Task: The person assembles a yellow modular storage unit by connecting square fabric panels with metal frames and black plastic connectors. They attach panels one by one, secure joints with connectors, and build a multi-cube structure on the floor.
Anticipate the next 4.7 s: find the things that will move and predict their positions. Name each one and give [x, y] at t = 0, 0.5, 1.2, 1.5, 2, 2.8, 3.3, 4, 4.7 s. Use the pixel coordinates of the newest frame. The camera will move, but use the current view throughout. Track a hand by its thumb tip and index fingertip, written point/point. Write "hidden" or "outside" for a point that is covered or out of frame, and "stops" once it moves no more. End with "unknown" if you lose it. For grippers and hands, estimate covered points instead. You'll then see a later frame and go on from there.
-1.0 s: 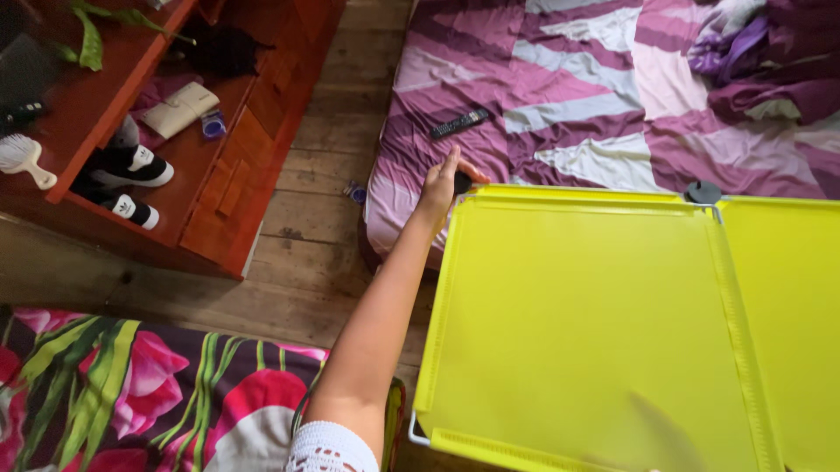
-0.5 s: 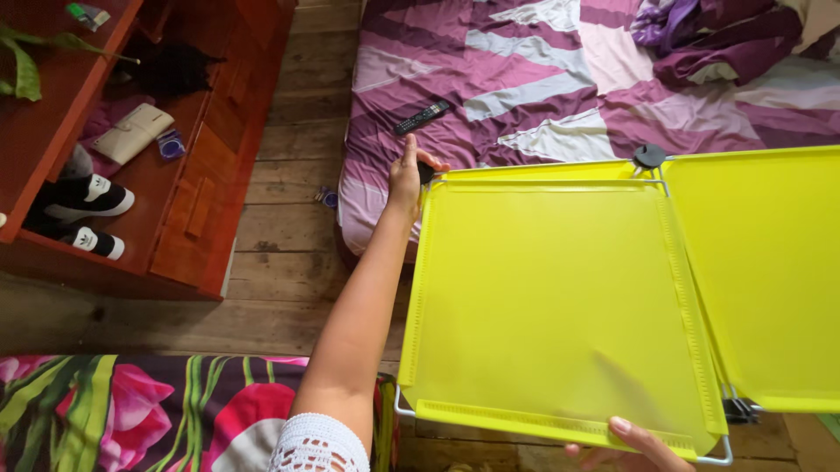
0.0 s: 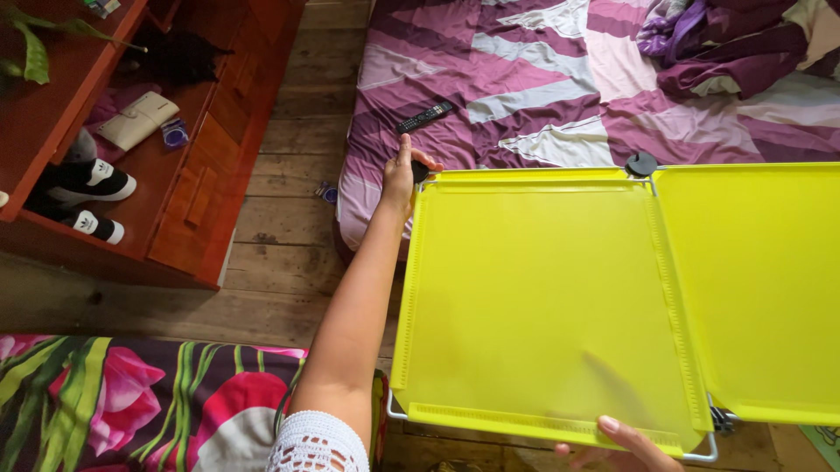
yellow square panel with metal frame: [545, 311] [545, 308] [542, 299] [517, 309] [508, 304] [484, 307] [493, 296] [505, 291] [498, 289]
left hand: [403, 138]/[422, 161] [403, 138]/[420, 164] [403, 140]/[417, 168] [401, 145]/[412, 170] [436, 137]/[433, 135] [640, 208]/[632, 169] [634, 450]/[669, 422] [628, 452]/[656, 421] [617, 454]/[642, 427]
right hand: [604, 415]/[589, 384] [607, 417]/[592, 383] [610, 438]/[597, 394] [574, 430]/[552, 409] [570, 402]/[540, 386] [578, 390]/[536, 391] outside [714, 464]/[655, 471] [708, 469]/outside

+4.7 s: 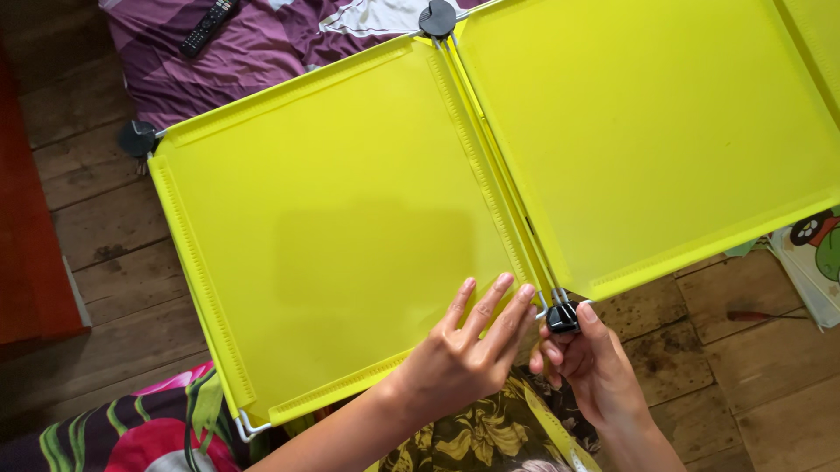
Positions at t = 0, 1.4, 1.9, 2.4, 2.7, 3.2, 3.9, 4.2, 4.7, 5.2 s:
yellow square panel with metal frame: [341, 226] [356, 233] [369, 235] [364, 222] [388, 217] [399, 213] [354, 239] [359, 251] stops
round black plastic connector: hidden hidden hidden hidden hidden hidden hidden [546, 254] [546, 254] [538, 271]
round black plastic connector: hidden hidden hidden hidden hidden hidden hidden hidden [530, 172] [505, 232]
left hand: [507, 342]/[524, 308] [203, 119]/[225, 116] [213, 92]/[238, 98] [417, 313]/[442, 273] [353, 320]/[344, 285] [372, 314]/[377, 277] [330, 351]/[245, 336] [370, 400]/[311, 418] [416, 382]/[395, 354] [451, 380]/[451, 360]
right hand: [593, 308]/[547, 335] [637, 347]/[598, 267] [606, 303]/[574, 251] [466, 22]/[463, 7] outside/[400, 11] outside/[420, 42] outside [776, 312]/[713, 288] [512, 191]/[526, 148] [507, 192]/[519, 188]

